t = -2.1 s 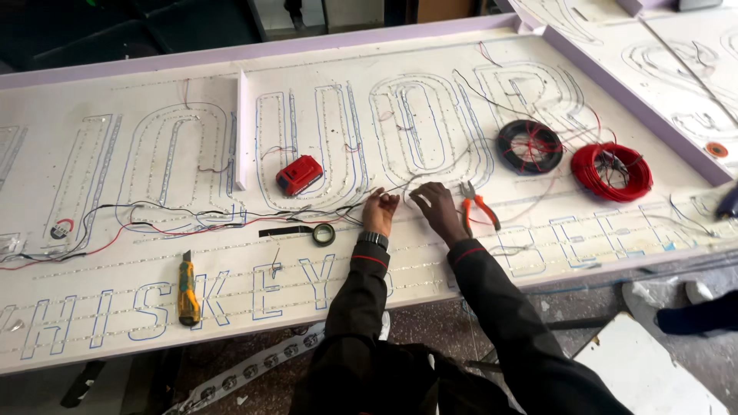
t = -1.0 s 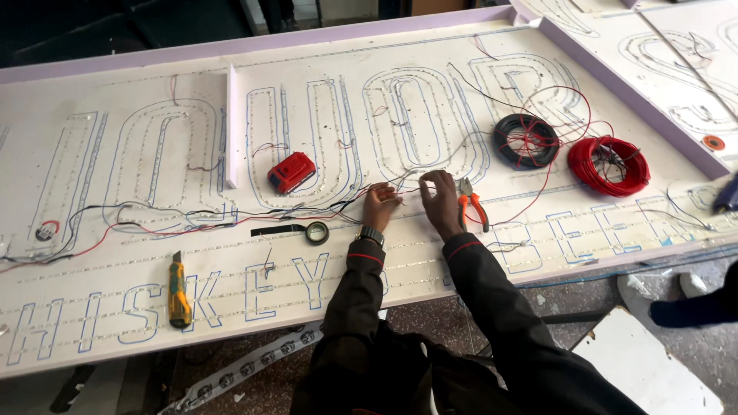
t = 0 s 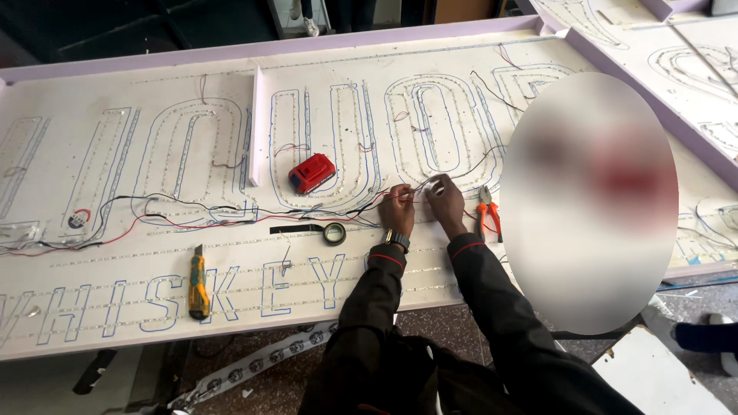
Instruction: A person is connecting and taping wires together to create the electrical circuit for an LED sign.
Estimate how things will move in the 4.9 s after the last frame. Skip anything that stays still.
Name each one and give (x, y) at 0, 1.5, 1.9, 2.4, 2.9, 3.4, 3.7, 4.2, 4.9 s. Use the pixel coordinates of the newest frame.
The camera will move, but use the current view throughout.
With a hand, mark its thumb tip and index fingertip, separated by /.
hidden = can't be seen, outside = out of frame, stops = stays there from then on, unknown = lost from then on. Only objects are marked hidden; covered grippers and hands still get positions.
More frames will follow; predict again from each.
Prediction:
left hand: (411, 194)/(409, 186) (414, 194)/(410, 188) (411, 216)/(407, 216) (418, 193)/(421, 189) (413, 186)/(421, 187) (416, 188)/(421, 189) (412, 185)/(418, 187) (422, 195)/(419, 191) (421, 191)/(422, 189)

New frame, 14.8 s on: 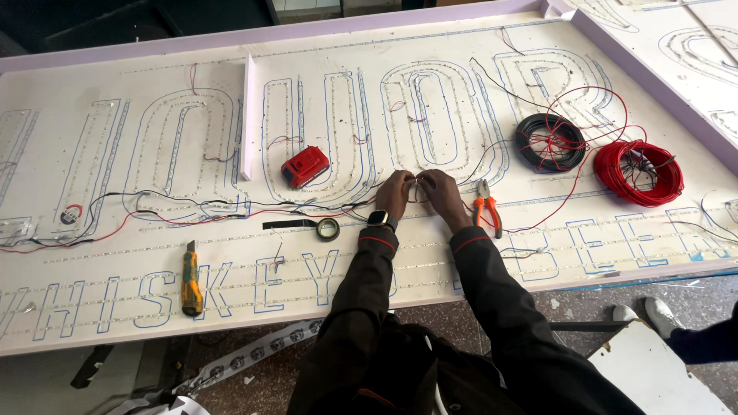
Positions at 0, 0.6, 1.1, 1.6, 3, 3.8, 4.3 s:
left hand: (415, 178)/(413, 175) (415, 186)/(412, 180) (416, 202)/(413, 206) (416, 199)/(421, 192) (422, 199)/(420, 194) stops
right hand: (417, 177)/(417, 175) (430, 165)/(429, 168) (421, 204)/(427, 201) (420, 204)/(423, 205) (424, 198)/(427, 197) stops

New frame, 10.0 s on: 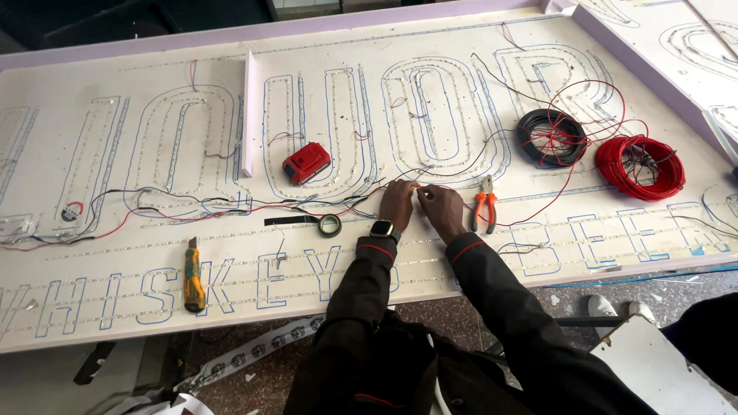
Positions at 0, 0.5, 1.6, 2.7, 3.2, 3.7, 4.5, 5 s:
thin red wire: (416, 188) (419, 188) (423, 191) (414, 188) (415, 186) (418, 189) (411, 187) (397, 187)
left hand: (413, 187)/(419, 184) (417, 188)/(419, 187) (418, 193)/(419, 192) (411, 190)/(413, 189) (413, 187)/(414, 183) (413, 189)/(411, 188) (410, 187)/(409, 186) (381, 196)/(382, 191)
right hand: (417, 188)/(420, 190) (418, 187)/(422, 189) (430, 178)/(434, 178) (412, 196)/(410, 192) (416, 182)/(417, 184) (426, 181)/(424, 179) (409, 191)/(411, 188) (418, 181)/(417, 176)

